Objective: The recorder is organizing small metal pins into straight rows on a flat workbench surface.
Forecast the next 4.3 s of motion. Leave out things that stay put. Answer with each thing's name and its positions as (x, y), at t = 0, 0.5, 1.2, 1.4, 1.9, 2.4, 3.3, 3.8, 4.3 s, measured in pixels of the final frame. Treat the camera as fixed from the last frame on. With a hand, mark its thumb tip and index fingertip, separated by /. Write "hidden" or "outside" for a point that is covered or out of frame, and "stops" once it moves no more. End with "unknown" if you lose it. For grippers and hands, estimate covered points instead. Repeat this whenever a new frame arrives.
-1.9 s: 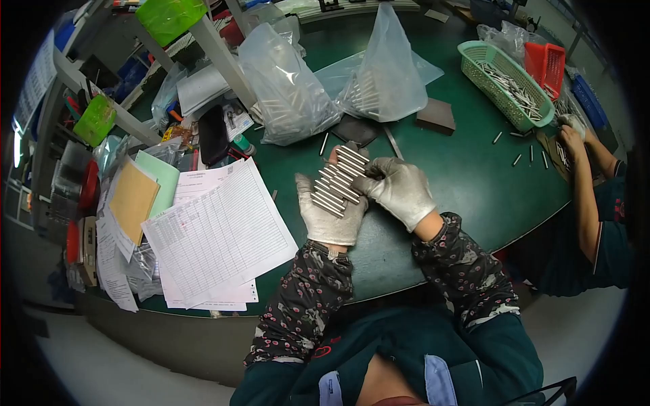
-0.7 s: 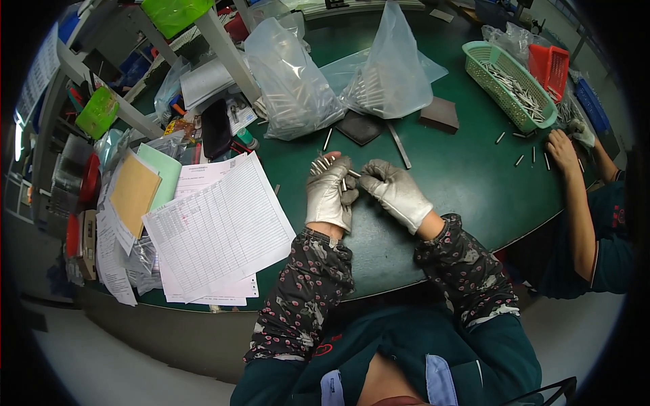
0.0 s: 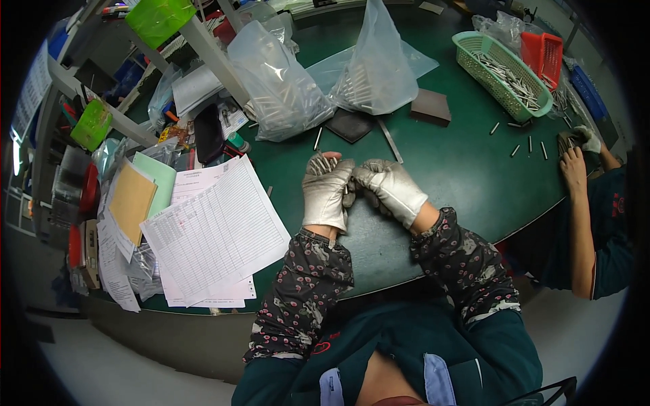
bunch of metal pins: (329, 171) (326, 172) (331, 186) (340, 186) (348, 184) (350, 183) (346, 174) (363, 164) (372, 165)
left hand: (350, 161)/(335, 153) (324, 155)/(322, 154) (324, 158)/(333, 156) (334, 164)/(343, 156) (362, 182)/(360, 160) (376, 192)/(372, 163) (374, 178)/(357, 150) (384, 176)/(362, 142) (388, 176)/(367, 138)
right hand: (354, 176)/(355, 185) (348, 193)/(347, 181) (338, 217)/(341, 152) (344, 203)/(343, 150) (349, 212)/(345, 158) (349, 206)/(336, 151) (360, 182)/(356, 166) (366, 177)/(362, 163) (374, 176)/(371, 164)

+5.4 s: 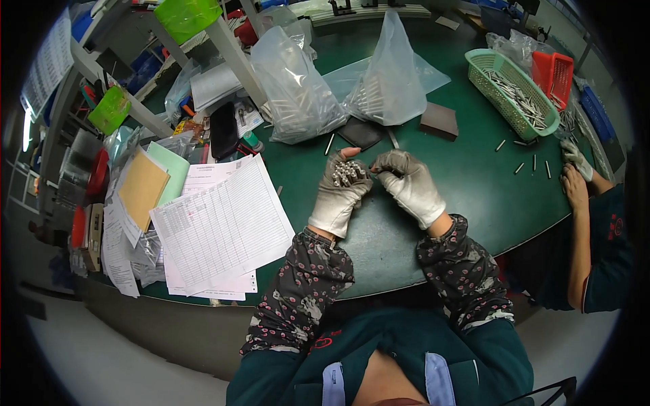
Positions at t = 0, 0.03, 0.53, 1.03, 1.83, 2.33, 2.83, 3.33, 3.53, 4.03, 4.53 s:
bunch of metal pins: (347, 174) (348, 173) (356, 174) (360, 178) (385, 87) hidden hidden hidden hidden hidden hidden
clear plastic bag of pins: (389, 84) (389, 84) (389, 84) (389, 84) (401, 81) (400, 79) (385, 70) (388, 86) stops
left hand: (369, 184)/(355, 151) (369, 185)/(355, 152) (375, 184)/(351, 138) (379, 196)/(372, 152) (383, 92)/(385, 88) (353, 106)/(370, 83) (328, 52)/(331, 49) (334, 75)/(350, 58) (347, 85)/(370, 60) (383, 206)/(412, 192) (379, 208)/(400, 195)
right hand: (383, 175)/(376, 167) (383, 176)/(375, 167) (373, 177)/(376, 160) (396, 149)/(391, 135) (441, 81)/(437, 78) (430, 80)/(419, 72) (423, 44)/(415, 36) (508, 162)/(512, 147) (526, 159)/(539, 154) (504, 139)/(523, 135) (506, 138)/(529, 131)

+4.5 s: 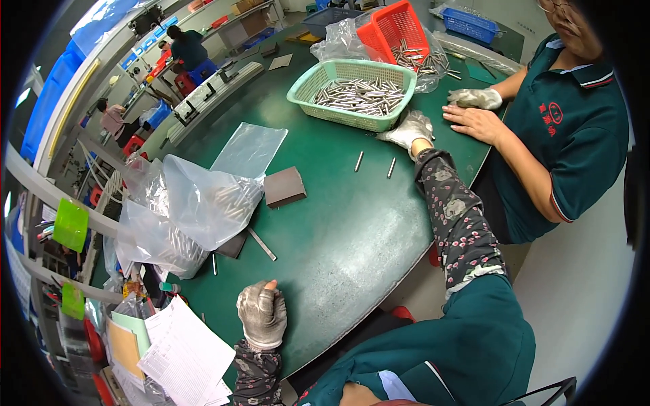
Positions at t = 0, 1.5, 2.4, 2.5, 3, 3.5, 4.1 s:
handful of metal pins: (389, 148) (382, 176) (327, 260) (325, 268) (317, 293) (297, 313) (265, 323)
left hand: (274, 295)/(275, 282) (281, 285)/(279, 275) (294, 272)/(284, 251) (293, 270)/(282, 249) (353, 264)/(334, 229) (330, 291)/(318, 271) (315, 300)/(286, 270)
right hand: (378, 137)/(401, 108) (381, 187)/(393, 149) (364, 243)/(351, 218) (358, 254)/(342, 229) (364, 251)/(356, 213) (338, 289)/(319, 273) (265, 245)/(272, 230)

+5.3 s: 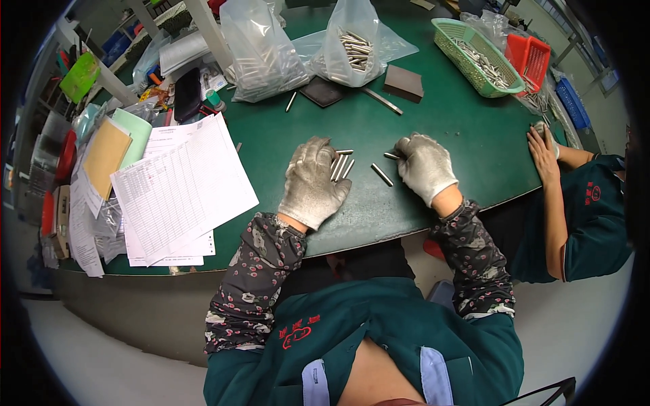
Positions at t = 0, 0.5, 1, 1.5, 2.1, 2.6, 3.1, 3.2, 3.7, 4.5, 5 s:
handful of metal pins: (346, 166) (346, 169) (351, 175) (355, 172) (360, 177) (360, 182) (341, 186) (341, 187) (346, 191) (342, 192) (338, 196)
left hand: (341, 182)/(330, 156) (341, 183)/(331, 164) (338, 177)/(333, 162) (347, 179)/(339, 168) (343, 184)/(342, 166) (341, 182)/(350, 163) (323, 187)/(312, 160) (322, 183)/(311, 158) (299, 164)/(298, 151) (312, 205)/(312, 173) (330, 218)/(320, 179)
right hand: (405, 160)/(400, 155) (384, 180)/(376, 179) (364, 188)/(353, 182) (370, 177)/(380, 169) (377, 178)/(383, 162) (366, 189)/(367, 165) (359, 193)/(354, 162) (350, 169)/(343, 159) (382, 153)/(377, 147) (363, 212)/(351, 160) (349, 213)/(340, 177)

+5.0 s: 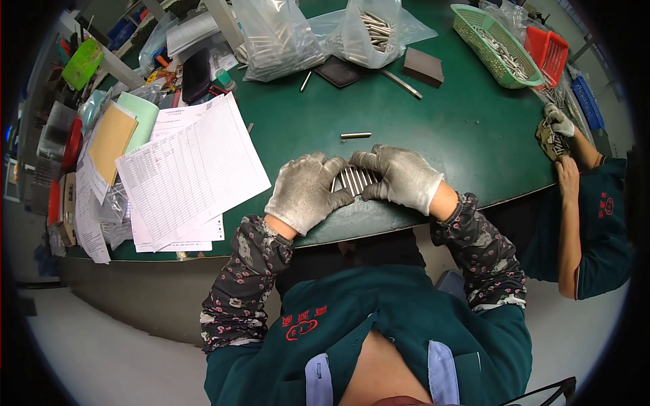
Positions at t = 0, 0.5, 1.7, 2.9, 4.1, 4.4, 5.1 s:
handful of metal pins: (354, 181) (357, 178) (357, 180) (361, 167) (361, 166) (358, 152) (348, 114)
left hand: (346, 204)/(337, 163) (333, 205)/(332, 160) (347, 201)/(337, 160) (291, 193)/(280, 171) (283, 181)/(279, 164) (292, 179)/(289, 165) (319, 93)/(360, 85)
right hand: (365, 199)/(357, 161) (395, 127)/(392, 122) (366, 204)/(364, 159) (340, 252)/(290, 211) (362, 172)/(370, 145) (371, 170)/(372, 151) (345, 136)/(337, 104)

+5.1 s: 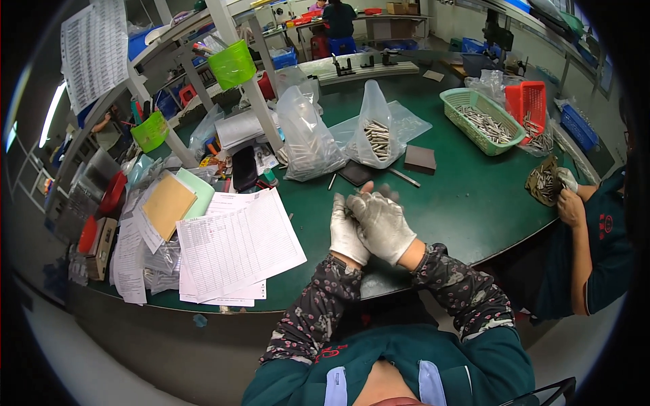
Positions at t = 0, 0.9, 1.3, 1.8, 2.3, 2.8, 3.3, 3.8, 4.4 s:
handful of metal pins: (361, 206) hidden hidden hidden hidden (334, 211) (339, 212) (347, 215) (359, 219)
left hand: (339, 191)/(369, 183) (316, 207)/(338, 185) (310, 210)/(347, 183) (315, 202)/(334, 187) (330, 199)/(344, 194) (323, 194)/(325, 191) (332, 197)/(331, 191) (332, 199)/(341, 196) (351, 204)/(357, 199)
right hand: (359, 222)/(352, 199) (321, 205)/(335, 184) (313, 230)/(331, 199) (321, 203)/(327, 188) (336, 208)/(334, 199) (385, 336)/(386, 330) (374, 330)/(374, 331) (377, 331)/(376, 328) (394, 267)/(391, 265)

